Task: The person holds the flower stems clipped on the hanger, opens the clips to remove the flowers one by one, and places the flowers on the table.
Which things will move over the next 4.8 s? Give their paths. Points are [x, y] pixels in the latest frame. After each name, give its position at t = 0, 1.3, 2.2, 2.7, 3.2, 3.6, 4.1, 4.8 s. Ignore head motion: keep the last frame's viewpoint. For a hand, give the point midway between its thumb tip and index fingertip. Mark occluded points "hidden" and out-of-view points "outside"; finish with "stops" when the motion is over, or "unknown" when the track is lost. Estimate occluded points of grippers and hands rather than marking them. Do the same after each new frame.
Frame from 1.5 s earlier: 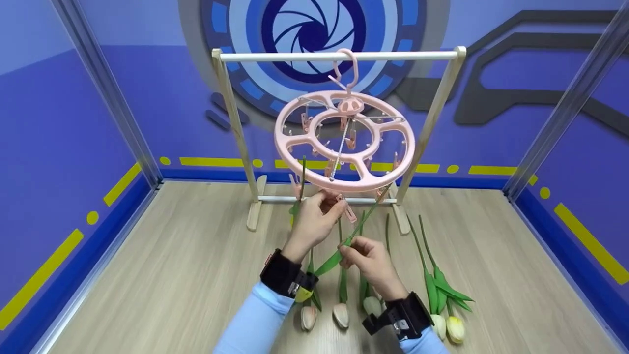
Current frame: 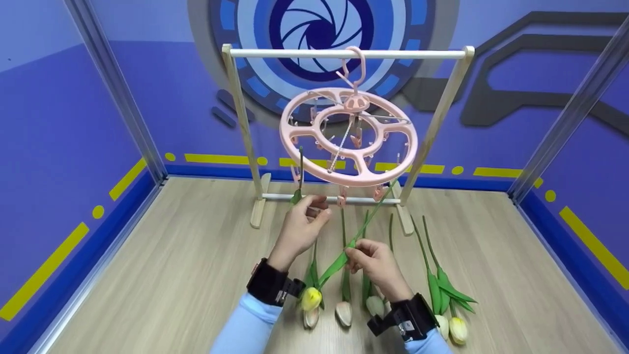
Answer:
pale yellow tulip: [343, 258] [350, 255] [328, 257] [306, 261] [296, 263] [289, 267] [283, 269] [281, 267]
left hand: [332, 208] [298, 232] [290, 234] [287, 236] stops
right hand: [350, 255] [352, 252] [333, 255] [317, 257] [307, 260] [297, 264] [293, 270] [296, 266]

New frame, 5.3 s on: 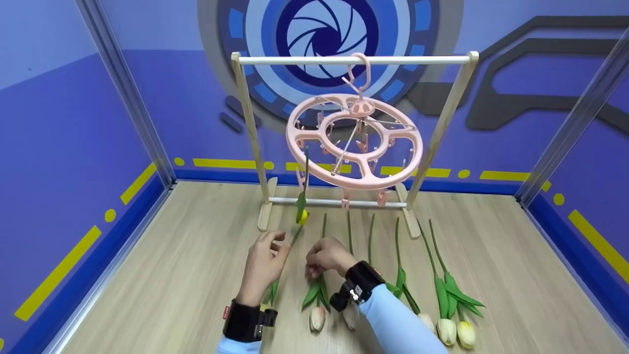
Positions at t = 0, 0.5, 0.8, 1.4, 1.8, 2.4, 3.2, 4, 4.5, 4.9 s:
bright yellow tulip: [302, 201] [302, 201] [302, 201] [302, 201] [302, 201] [302, 201] [302, 198] [314, 197] [321, 206] [323, 212]
left hand: [292, 241] [289, 241] [289, 240] [292, 238] [299, 238] [304, 225] [305, 193] [317, 192] [322, 197] [329, 203]
right hand: [311, 264] [321, 260] [328, 258] [344, 257] [348, 254] [359, 239] [364, 230] stops

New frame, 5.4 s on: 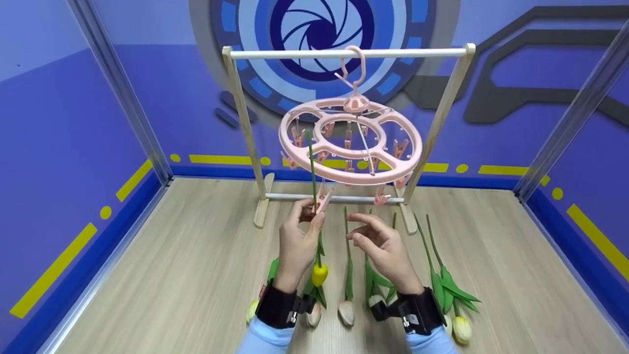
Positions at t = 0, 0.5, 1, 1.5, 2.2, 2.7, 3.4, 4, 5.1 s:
left hand: [325, 211] [324, 212] [322, 211] [322, 212] [320, 226] [319, 233] [316, 231] stops
right hand: [355, 229] [352, 229] [341, 205] [330, 197] [332, 199] [334, 199] [334, 205] stops

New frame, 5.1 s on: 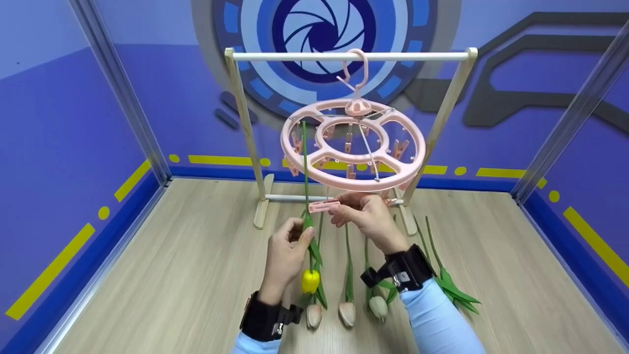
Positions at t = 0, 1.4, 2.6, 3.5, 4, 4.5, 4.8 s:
bright yellow tulip: [307, 221] [306, 222] [286, 219] [270, 224] [259, 226] [248, 233] [248, 238]
left hand: [317, 231] [315, 231] [295, 227] [277, 233] [268, 236] [256, 242] [254, 246]
right hand: [335, 208] [336, 208] [340, 206] [344, 199] [348, 202] [357, 214] [366, 224]

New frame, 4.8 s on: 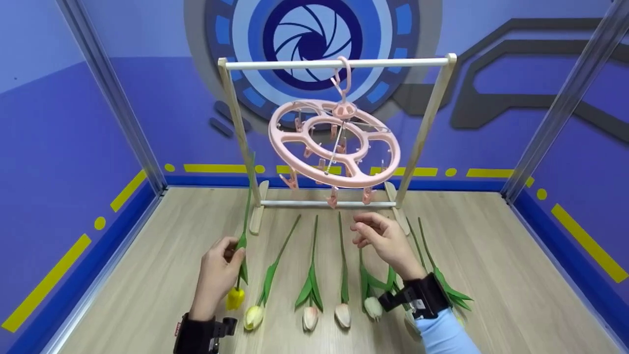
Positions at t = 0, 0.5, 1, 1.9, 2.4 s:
bright yellow tulip: [243, 242] [244, 247] [248, 252] [251, 262] [250, 264]
left hand: [249, 250] [249, 254] [251, 256] [250, 264] [248, 271]
right hand: [358, 225] [363, 241] [362, 250] stops

